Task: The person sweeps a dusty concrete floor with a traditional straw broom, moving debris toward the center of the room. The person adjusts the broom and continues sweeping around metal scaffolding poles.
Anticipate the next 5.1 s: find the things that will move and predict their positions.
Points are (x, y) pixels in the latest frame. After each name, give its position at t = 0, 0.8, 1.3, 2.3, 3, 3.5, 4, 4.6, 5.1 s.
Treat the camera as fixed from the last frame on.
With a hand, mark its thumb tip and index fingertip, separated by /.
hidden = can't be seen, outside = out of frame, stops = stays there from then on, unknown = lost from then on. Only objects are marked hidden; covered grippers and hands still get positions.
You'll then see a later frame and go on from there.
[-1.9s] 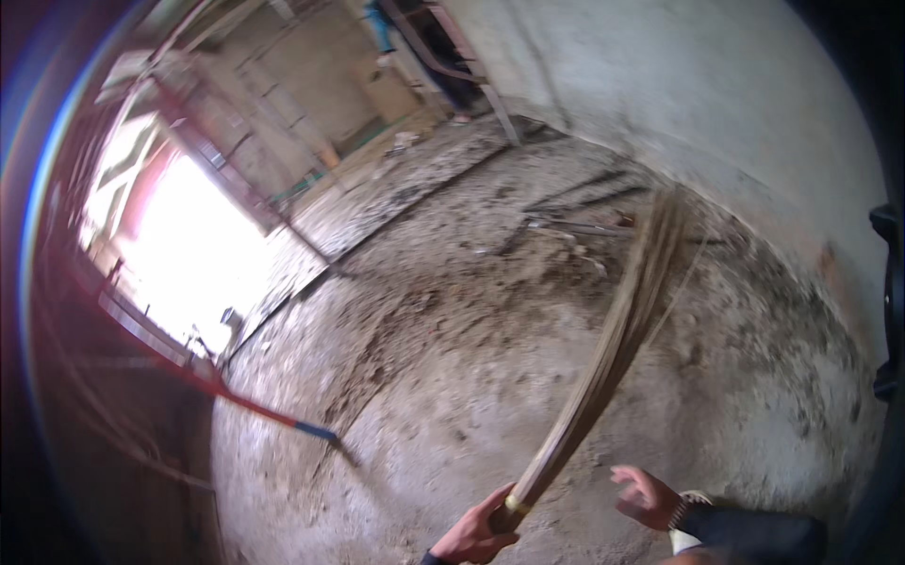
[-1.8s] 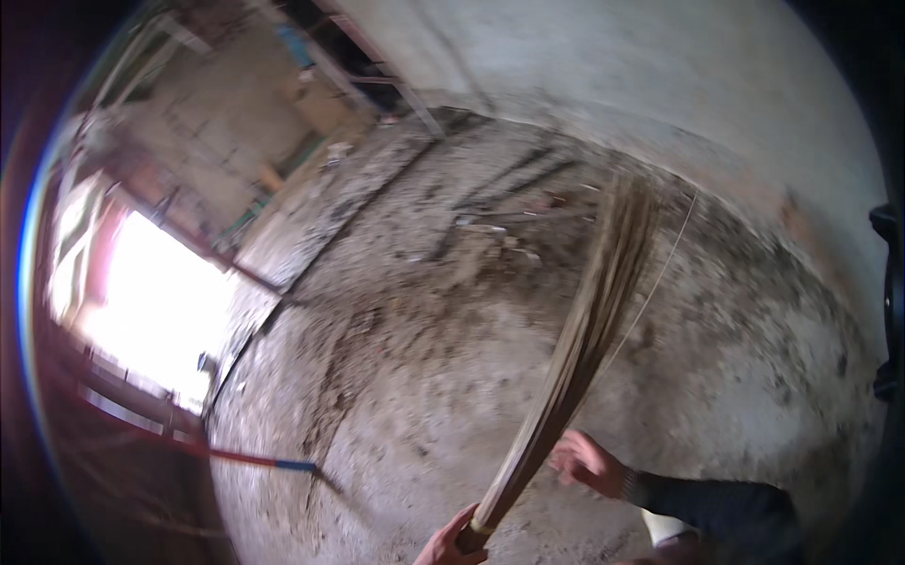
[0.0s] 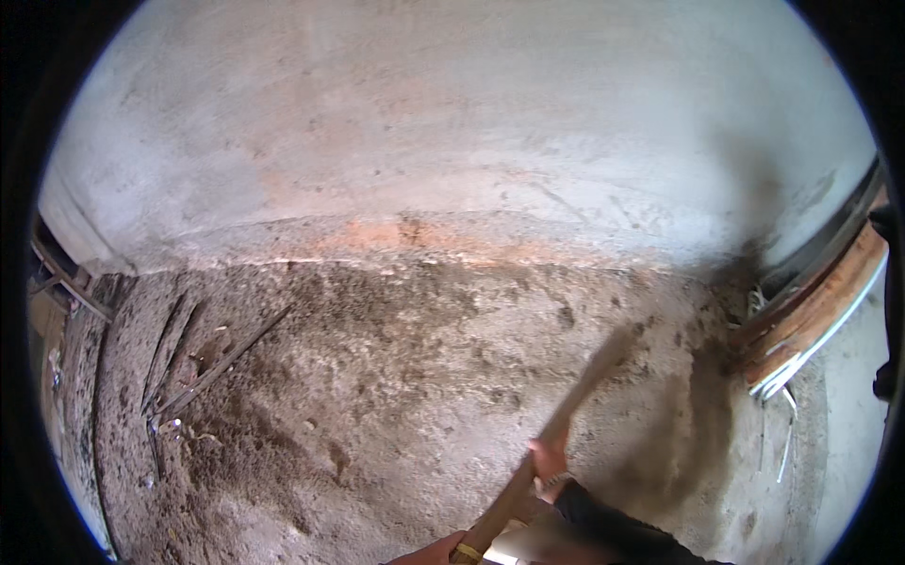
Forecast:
straw broom: (554, 431) (529, 429) (523, 434) (541, 414) (418, 421) (375, 420) (343, 419) (310, 444) (338, 462)
left hand: outside/(473, 541) outside/(461, 548) outside/(448, 564) (486, 542)/(477, 520) (435, 559)/(426, 540) (405, 563)/(402, 552) (389, 554)/(385, 538) (404, 554)/(398, 544) outside
right hand: (521, 433)/(545, 422) (490, 436)/(526, 404) (482, 466)/(529, 433) (522, 409)/(558, 391) (394, 439)/(408, 424) (352, 433)/(363, 435) (327, 426)/(340, 377) (299, 449)/(300, 401) (329, 482)/(339, 438)

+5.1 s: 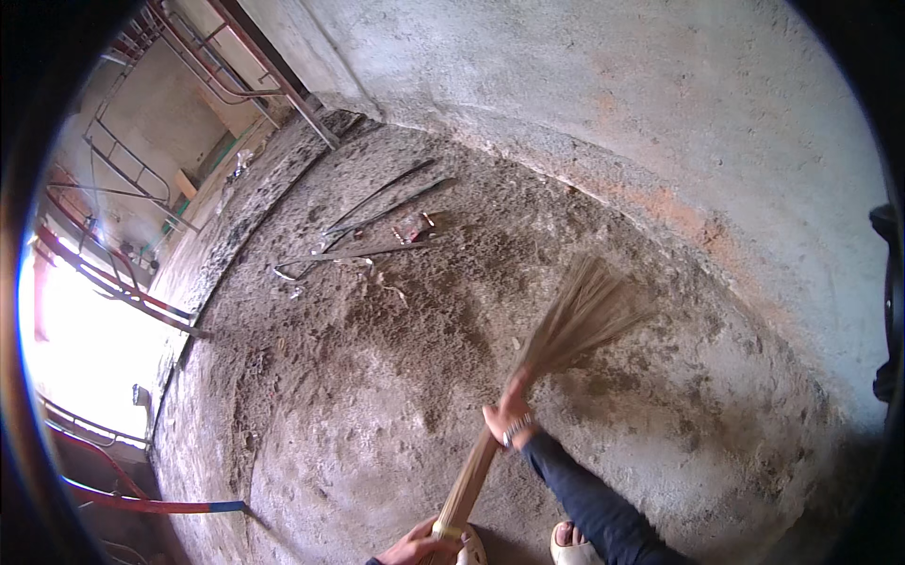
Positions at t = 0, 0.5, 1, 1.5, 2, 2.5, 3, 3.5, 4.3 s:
straw broom: (515, 395) (500, 374) (398, 370) (514, 458) (481, 489) (475, 508) (329, 397) (390, 455) (305, 442)
left hand: (448, 538)/(455, 522) (454, 551)/(454, 517) (408, 481)/(411, 472) outside/(430, 554) outside outside (334, 520)/(338, 504) (369, 536)/(379, 514) (353, 507)/(371, 491)
right hand: (486, 404)/(524, 373) (486, 379)/(517, 358) (386, 338)/(394, 345) (484, 479)/(494, 464) (523, 550)/(466, 525) (433, 532)/(429, 522) (339, 417)/(325, 405) (378, 486)/(407, 471) (374, 513)/(369, 483)

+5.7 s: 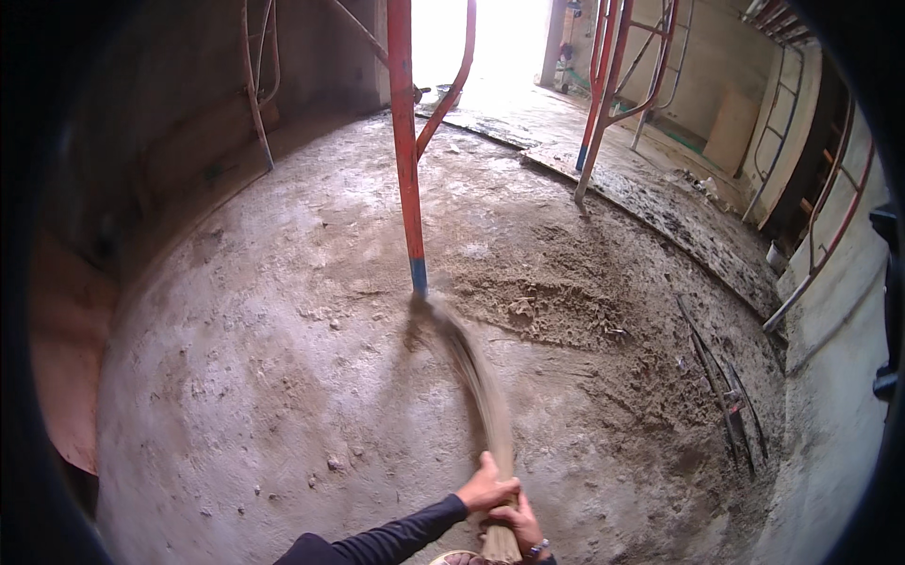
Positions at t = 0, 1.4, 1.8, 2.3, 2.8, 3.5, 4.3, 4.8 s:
straw broom: (492, 417) (373, 385) (337, 390) (310, 372) (355, 378) (582, 329) (473, 362) (460, 363)
left hand: (518, 484)/(491, 459) (400, 445)/(389, 439) (371, 449)/(350, 433) (317, 432)/(305, 405) (368, 440)/(362, 421) (543, 540)/(543, 500) (501, 413)/(467, 378) (490, 407)/(459, 371)
right hand: (490, 513)/(503, 488) (368, 476)/(390, 449) (340, 484)/(356, 456) (277, 464)/(310, 439) (338, 472)/(361, 441) (622, 439)/(627, 414) (472, 450)/(498, 431) (467, 441)/(467, 438)

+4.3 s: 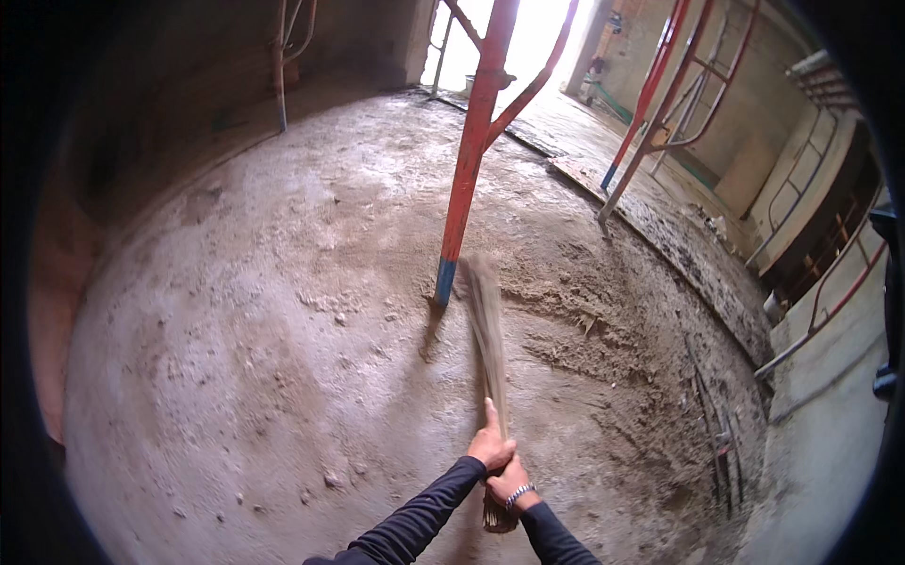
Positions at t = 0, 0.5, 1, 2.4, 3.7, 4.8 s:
straw broom: (493, 381) (485, 384) (559, 428) (683, 451) (618, 362) (589, 340)
left hand: (518, 440)/(485, 398) (508, 433)/(478, 391) (556, 489)/(533, 432) (583, 541)/(567, 526) (616, 391)/(604, 354) (576, 384)/(575, 334)
right hand: (483, 475)/(509, 455) (489, 471)/(485, 466) (507, 531)/(509, 518) (673, 551)/(688, 508) (572, 451)/(586, 432) (523, 424)/(522, 412)

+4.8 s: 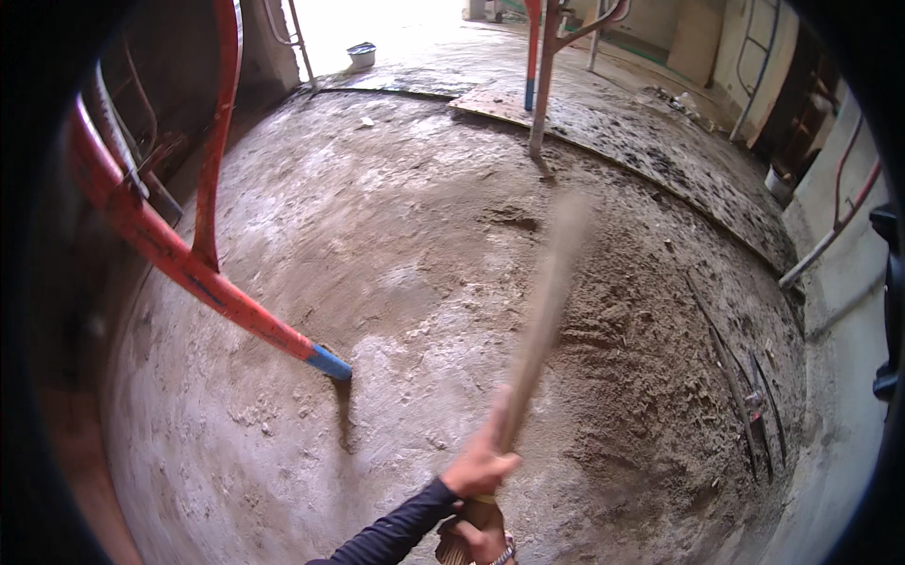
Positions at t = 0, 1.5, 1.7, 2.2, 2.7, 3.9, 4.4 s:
straw broom: (525, 381) (500, 405) (548, 401) (701, 420) (688, 406) (598, 393) (665, 421)
left hand: (514, 454)/(498, 387) (547, 471)/(493, 434) (569, 447)/(538, 406) (702, 443)/(700, 406) (669, 489)/(647, 449) (604, 507)/(573, 446) (650, 509)/(635, 443)
right hand: (451, 521)/(455, 499) outside/(529, 552) (553, 548)/(544, 549) (645, 499)/(634, 499) (636, 527)/(621, 528) (560, 547)/(559, 526) (605, 540)/(593, 539)

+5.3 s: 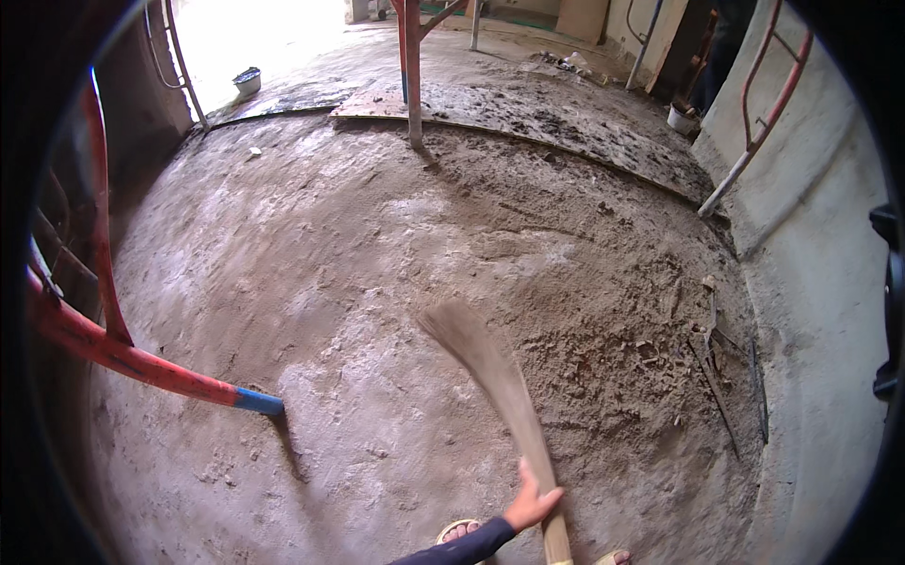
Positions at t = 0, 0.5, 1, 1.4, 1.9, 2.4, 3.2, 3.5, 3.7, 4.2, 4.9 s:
straw broom: (520, 421) (625, 397) (589, 327) (511, 339) (508, 287) (455, 267) (429, 247) (456, 227) (443, 197) (460, 199) (514, 214)
left hand: (567, 486)/(523, 453) (620, 466)/(605, 460) (606, 395)/(595, 406) (552, 410)/(528, 393) (535, 373)/(503, 343) (466, 314)/(446, 288) (442, 295)/(432, 267) (462, 271)/(443, 230) (460, 232)/(453, 210) (476, 236)/(471, 214) (539, 255)/(513, 227)
right hand: outside (532, 561)/(540, 540) (580, 506)/(589, 451) (531, 445)/(533, 426) (501, 427)/(521, 388) (441, 333)/(454, 319) (417, 305)/(434, 296) (431, 296)/(455, 275) (439, 235)/(444, 230) (463, 240)/(465, 233) (521, 278)/(531, 260)

